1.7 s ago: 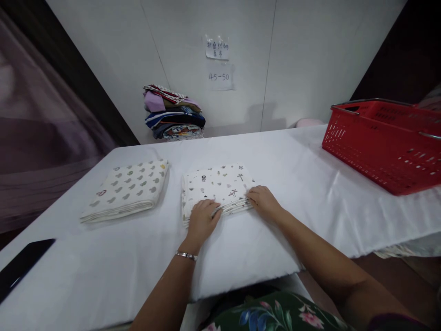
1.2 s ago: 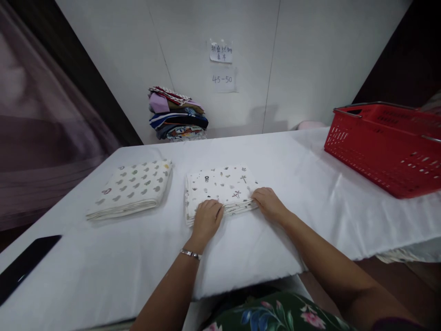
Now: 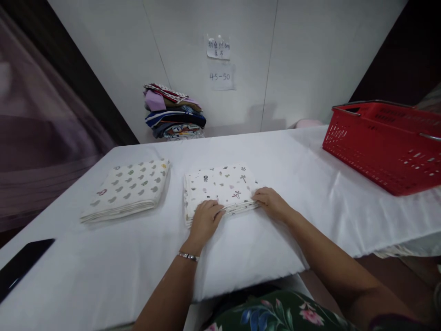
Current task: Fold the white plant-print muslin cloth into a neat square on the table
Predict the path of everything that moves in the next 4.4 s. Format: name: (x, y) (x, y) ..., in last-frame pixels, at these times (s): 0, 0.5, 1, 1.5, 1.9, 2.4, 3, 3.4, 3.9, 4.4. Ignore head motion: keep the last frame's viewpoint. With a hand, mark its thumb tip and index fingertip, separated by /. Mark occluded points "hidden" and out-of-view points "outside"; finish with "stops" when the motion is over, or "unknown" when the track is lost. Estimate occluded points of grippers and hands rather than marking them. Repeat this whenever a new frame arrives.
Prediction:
left hand: (223, 211)/(226, 209) (214, 217)/(217, 216) (184, 215)/(186, 220) (190, 197)/(185, 201) (185, 198)/(183, 204) (186, 189)/(185, 195) unknown
right hand: (257, 200)/(250, 201) (255, 203)/(246, 201) (246, 210)/(235, 208) stops

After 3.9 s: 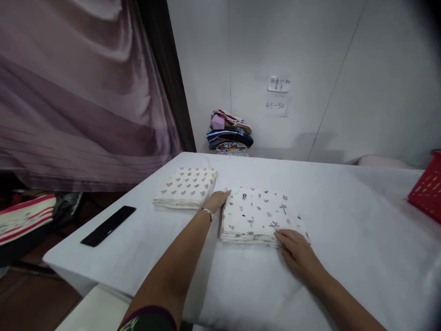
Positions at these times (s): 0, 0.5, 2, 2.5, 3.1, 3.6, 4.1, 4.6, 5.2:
left hand: (230, 191)/(227, 200) (232, 220)/(224, 226) (225, 234)/(226, 236) (223, 235)/(225, 235) (221, 235)/(220, 237) (225, 233)/(220, 236) (223, 232)/(225, 224) (236, 238)/(243, 236) (236, 238)/(242, 237)
right hand: (284, 247)/(273, 234) (285, 247)/(274, 236) (232, 232)/(229, 234) (230, 233)/(229, 236) (229, 239)/(228, 239) (238, 243)/(230, 240) (279, 243)/(269, 237) (279, 243)/(269, 237) (281, 246)/(270, 240)

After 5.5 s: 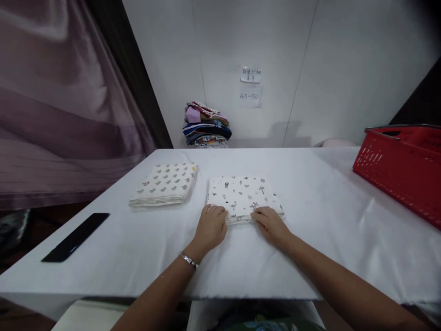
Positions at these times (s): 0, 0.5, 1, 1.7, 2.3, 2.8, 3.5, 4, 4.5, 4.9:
white plant-print muslin cloth: (241, 198) (239, 198) (241, 198) (256, 204) (256, 207) (256, 208) (257, 207) (261, 203) (263, 200) (266, 199)
left hand: (224, 222)/(231, 215) (237, 228)/(243, 214) (226, 208)/(226, 205) (231, 222)/(224, 207) (239, 197)/(230, 188) (236, 198)/(228, 189) (236, 198)/(229, 189) (239, 200)/(231, 190) (241, 203)/(239, 195) (243, 212)/(249, 208)
right hand: (259, 220)/(250, 217) (271, 218)/(261, 212) (273, 198)/(269, 196) (283, 196)/(285, 186) (264, 192)/(264, 182) (263, 188)/(264, 181) (273, 193)/(274, 182) (287, 192)/(290, 182) (284, 194)/(281, 188) (265, 226)/(260, 224)

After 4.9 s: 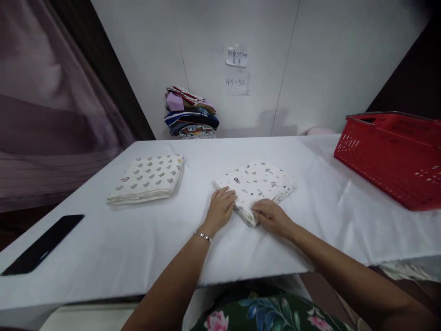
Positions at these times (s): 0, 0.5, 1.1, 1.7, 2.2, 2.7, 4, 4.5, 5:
left hand: (233, 202)/(239, 198) (243, 213)/(248, 210) (246, 215)/(249, 212) (246, 216)/(250, 211) (245, 216)/(249, 211) (245, 216)/(249, 212) (233, 205)/(240, 202) (215, 189)/(216, 180) (215, 184)/(218, 180)
right hand: (255, 214)/(250, 212) (256, 217)/(250, 216) (254, 221)/(250, 218) (255, 217)/(250, 217) (255, 224)/(250, 218) (256, 222)/(251, 220) (257, 227)/(251, 221) (256, 227)/(248, 222) (256, 226)/(247, 222)

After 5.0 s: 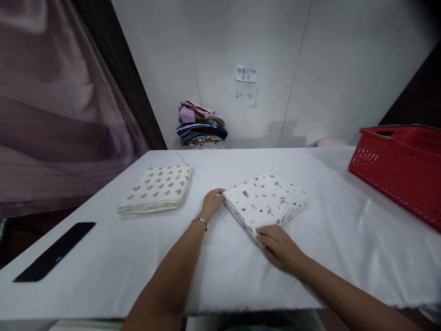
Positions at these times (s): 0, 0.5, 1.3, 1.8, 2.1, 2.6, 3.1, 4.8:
white plant-print muslin cloth: (265, 202) (261, 199) (261, 199) (260, 199) (258, 199) (256, 202) (259, 204) (266, 212)
left hand: (223, 196)/(226, 192) (219, 196)/(222, 194) (257, 221)/(263, 212) (265, 234)/(263, 212) stops
right hand: (266, 247)/(256, 241) (265, 245)/(256, 241) (270, 241)/(259, 232) (275, 207)/(275, 197) (280, 194)/(284, 185) (263, 184)/(266, 174) (253, 181)/(257, 173) (296, 207)/(299, 203)

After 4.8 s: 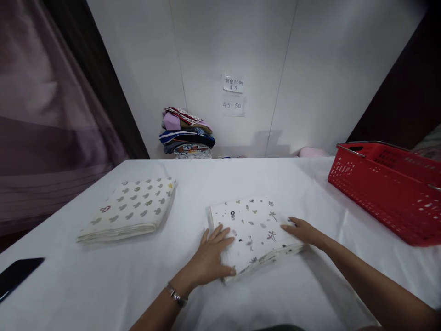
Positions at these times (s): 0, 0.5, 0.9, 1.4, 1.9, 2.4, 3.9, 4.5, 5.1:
white plant-print muslin cloth: (254, 232) (255, 230) (256, 229) (255, 229) (256, 232) (254, 233) (239, 216) stops
left hand: (236, 276)/(236, 239) (252, 270)/(258, 260) (250, 267)/(256, 265) (254, 267)/(261, 263) (225, 240)/(222, 230) (218, 215)/(211, 204) (236, 245)/(239, 238) (237, 245)/(240, 238) (235, 245)/(237, 242)
right hand: (284, 225)/(287, 218) (283, 258)/(271, 243) (283, 254)/(273, 250) (286, 256)/(274, 250) (288, 222)/(284, 219) (276, 215)/(277, 204) (276, 241)/(264, 232) (277, 245)/(266, 236) (268, 246)/(260, 229)

